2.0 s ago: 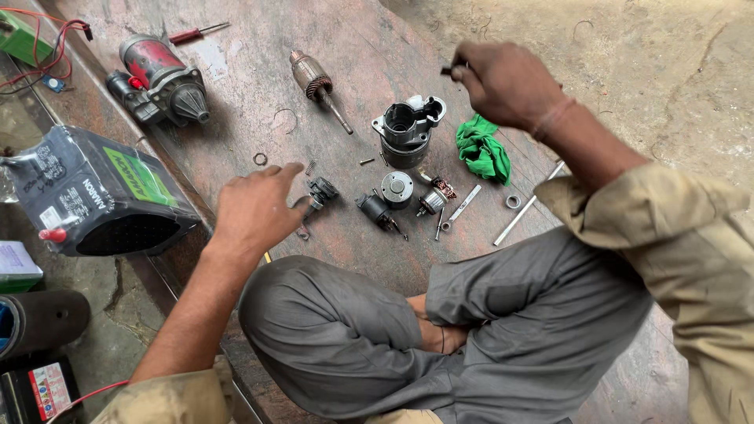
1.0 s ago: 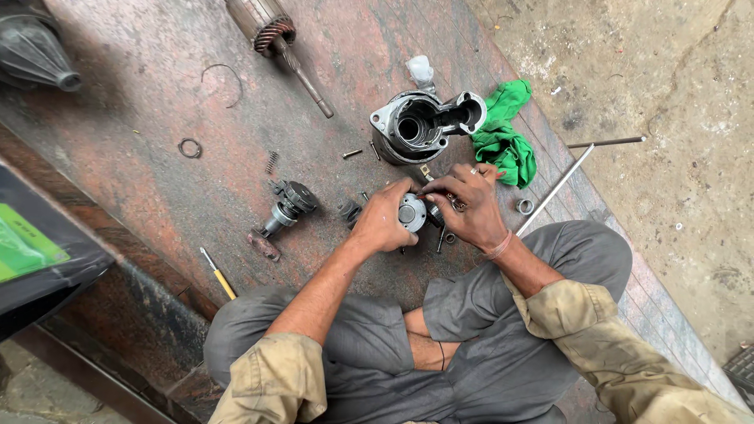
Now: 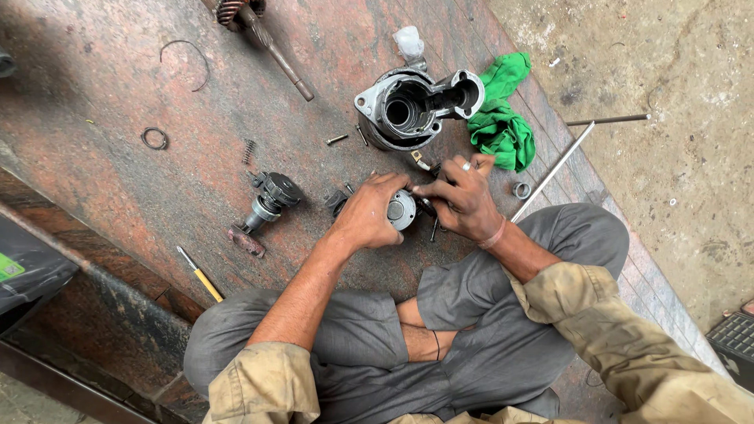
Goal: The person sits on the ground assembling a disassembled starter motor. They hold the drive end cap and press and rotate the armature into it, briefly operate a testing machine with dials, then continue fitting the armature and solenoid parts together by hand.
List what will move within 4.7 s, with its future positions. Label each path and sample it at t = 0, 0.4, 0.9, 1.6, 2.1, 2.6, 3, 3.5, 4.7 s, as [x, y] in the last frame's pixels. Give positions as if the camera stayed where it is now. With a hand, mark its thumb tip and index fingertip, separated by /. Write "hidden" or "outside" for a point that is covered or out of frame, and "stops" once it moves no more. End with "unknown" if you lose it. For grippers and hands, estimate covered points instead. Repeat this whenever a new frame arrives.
thin red-handled tool: [456, 181] [455, 185] [454, 184] [460, 198] [457, 188] [450, 185] [445, 182] [450, 191] [443, 222]
left hand: [399, 237]/[408, 188] [397, 236]/[408, 189] [398, 232]/[409, 186] [400, 232]/[408, 188] [399, 234]/[408, 186] [398, 235]/[406, 179] [398, 231]/[406, 176] [400, 231]/[403, 177] [381, 224]/[397, 181]
right hand: [432, 201]/[418, 196] [432, 201]/[422, 196] [432, 204]/[421, 197] [434, 208]/[425, 202] [433, 200]/[421, 194] [428, 200]/[416, 192] [420, 199]/[412, 192] [412, 194]/[406, 184] [412, 219]/[407, 210]

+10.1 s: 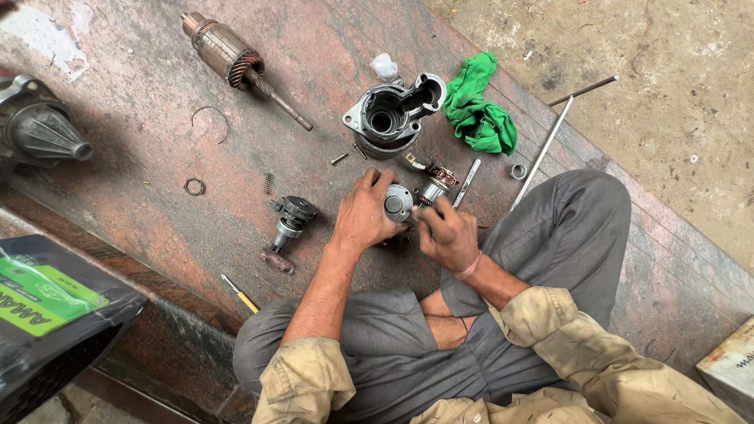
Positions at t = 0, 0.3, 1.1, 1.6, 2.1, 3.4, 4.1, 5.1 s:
right hand: [416, 217]/[418, 213] [419, 210]/[419, 201] [424, 216]/[409, 200] [423, 208]/[410, 195] [419, 207]/[409, 199] [423, 220]/[416, 212] [424, 218]/[419, 210] [426, 219]/[422, 213]

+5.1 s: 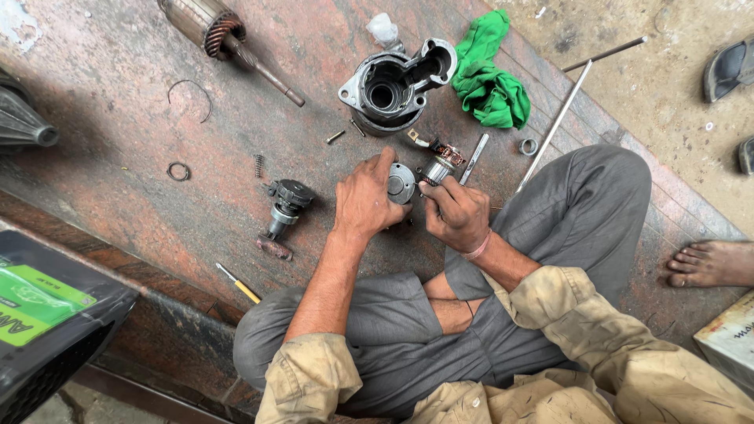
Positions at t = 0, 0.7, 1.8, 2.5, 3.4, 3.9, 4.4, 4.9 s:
thin red-handled tool: [459, 199] [456, 208] [458, 206] [458, 198] [450, 176] [449, 165] [449, 180] [446, 189]
right hand: [428, 198]/[425, 192] [426, 207]/[417, 195] [429, 206]/[419, 194] [427, 200]/[421, 187] [421, 181]/[415, 172] [424, 179]/[407, 174] [423, 190]/[413, 183] [414, 196]/[404, 191]

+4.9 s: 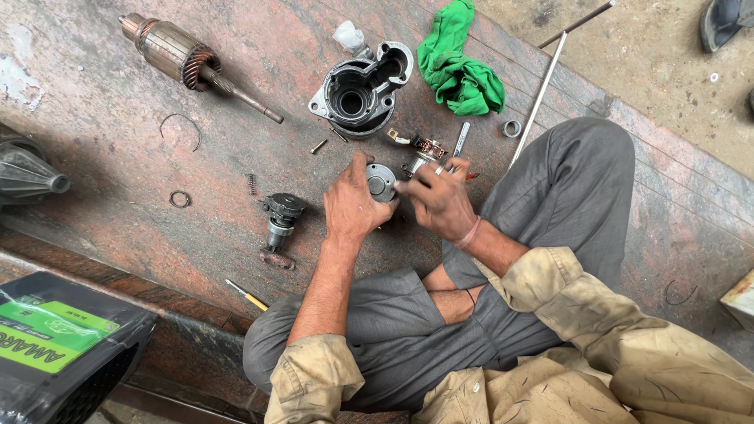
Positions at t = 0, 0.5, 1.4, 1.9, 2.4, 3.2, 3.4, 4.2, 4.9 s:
silver cylindrical motor housing with end cap: [379, 184] [383, 184] [390, 186] stops
left hand: [397, 197]/[368, 161] [393, 201]/[375, 161] [395, 209]/[387, 163] stops
right hand: [408, 192]/[396, 188] [415, 197]/[398, 185] [416, 181]/[417, 173] [408, 193]/[408, 186] [412, 190]/[421, 184] [414, 181]/[428, 177] [413, 183]/[428, 181] [413, 183]/[425, 182] [412, 197]/[418, 191]

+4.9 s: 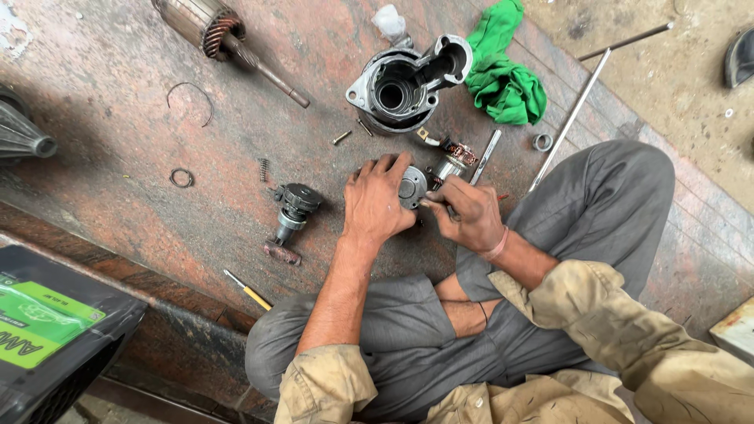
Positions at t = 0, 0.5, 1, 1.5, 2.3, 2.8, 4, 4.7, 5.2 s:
right hand: [428, 201]/[435, 195] [429, 199]/[439, 197] [430, 194]/[441, 191] [430, 191]/[440, 188] [435, 187]/[443, 182] [431, 195]/[434, 191] [436, 193]/[445, 190] [429, 202]/[437, 196] [441, 193]/[440, 188]

